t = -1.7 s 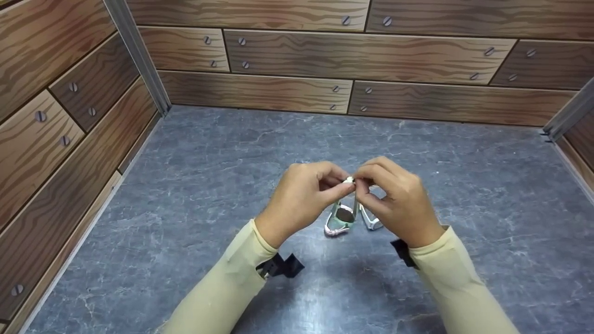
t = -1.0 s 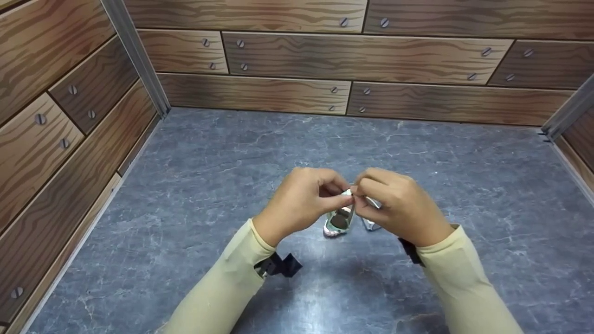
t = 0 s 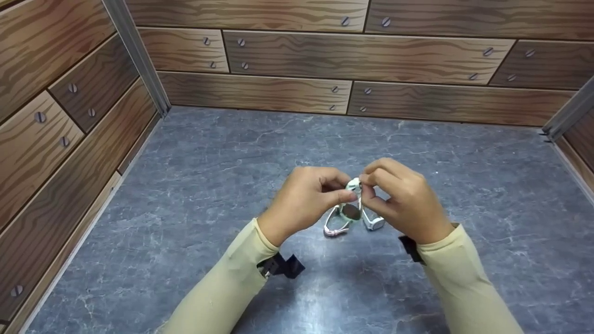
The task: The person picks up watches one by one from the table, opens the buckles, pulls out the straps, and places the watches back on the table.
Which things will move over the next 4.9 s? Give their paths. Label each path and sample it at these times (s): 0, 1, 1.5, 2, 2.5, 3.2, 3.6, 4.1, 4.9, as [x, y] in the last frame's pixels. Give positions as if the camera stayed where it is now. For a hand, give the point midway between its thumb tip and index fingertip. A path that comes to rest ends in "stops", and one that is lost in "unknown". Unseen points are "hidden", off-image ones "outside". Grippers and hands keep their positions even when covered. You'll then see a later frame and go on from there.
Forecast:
right hand: [375, 188] [364, 194] [367, 182] [368, 181] [372, 181] [366, 185] [362, 188] [360, 192] [370, 188]

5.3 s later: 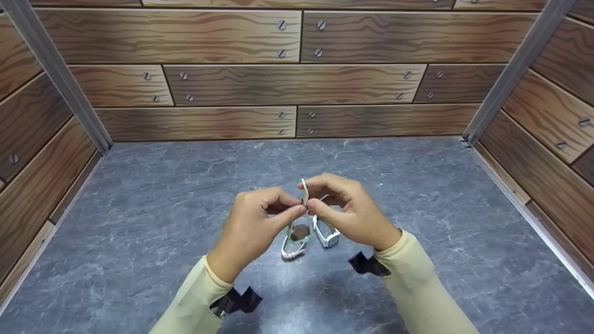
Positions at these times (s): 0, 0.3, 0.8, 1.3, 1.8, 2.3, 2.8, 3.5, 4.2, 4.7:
mint green watch: [300, 221] [296, 220] [293, 219] [291, 220] [289, 211] [264, 225] [258, 244] [261, 255] stops
left hand: [314, 212] [309, 209] [306, 206] [298, 198] [287, 186] [266, 205] [262, 224] [261, 203] [283, 200] [300, 239]
right hand: [311, 199] [306, 199] [306, 209] [306, 212] [309, 200] [283, 214] [276, 232] [294, 206] [333, 192] [328, 204]

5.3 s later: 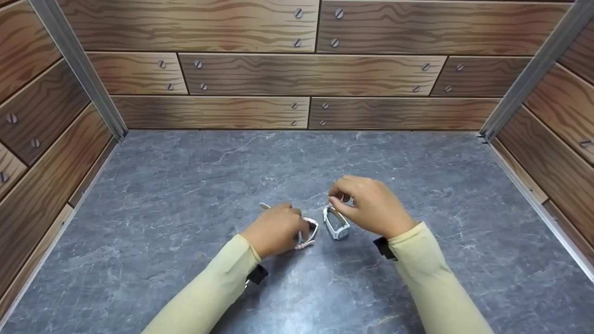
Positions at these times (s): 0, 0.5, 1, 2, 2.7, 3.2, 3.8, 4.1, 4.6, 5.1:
pale pink watch: [307, 233] [311, 223] [323, 203] [318, 212] [325, 204] [316, 203] stops
left hand: [311, 243] [311, 235] [329, 190] [328, 197] [331, 206] [325, 201] [323, 203] [325, 203] [328, 200] [330, 198]
right hand: [338, 203] [338, 200] [331, 197] [332, 192] [338, 198] [328, 200] [327, 202] [328, 202] [331, 197] [328, 197]

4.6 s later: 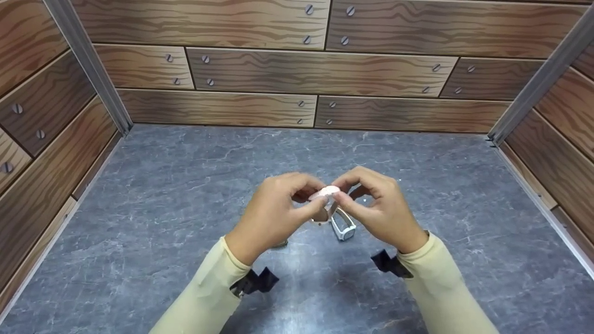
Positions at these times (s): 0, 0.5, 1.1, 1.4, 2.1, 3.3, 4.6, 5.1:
left hand: [337, 199] [339, 198] [338, 196] [338, 199] [336, 202] [334, 204] [335, 210] [333, 212]

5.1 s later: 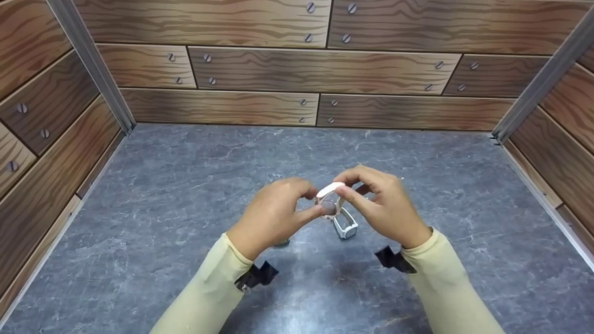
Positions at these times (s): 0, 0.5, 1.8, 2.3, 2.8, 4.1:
pale pink watch: [329, 199] [326, 198] [327, 209] [326, 215] [320, 226] [320, 227]
left hand: [334, 210] [332, 198] [334, 210] [339, 208] [338, 216] [337, 221]
right hand: [342, 193] [342, 194] [344, 203] [337, 208] [339, 215] [347, 222]

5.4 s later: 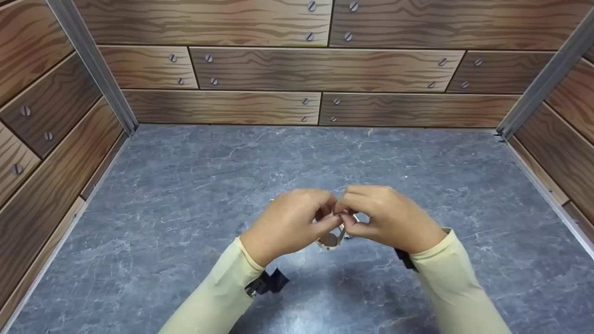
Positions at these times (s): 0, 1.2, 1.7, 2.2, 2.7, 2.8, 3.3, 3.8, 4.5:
pale pink watch: [330, 233] [332, 227] [336, 220] [329, 218] [326, 234] [327, 233] [326, 231] [334, 227] [322, 225]
left hand: [349, 220] [348, 217] [350, 206] [347, 206] [348, 222] [348, 221] [344, 222] [346, 215] [339, 217]
right hand: [350, 219] [350, 214] [354, 204] [349, 205] [350, 219] [352, 219] [346, 220] [345, 210] [339, 210]

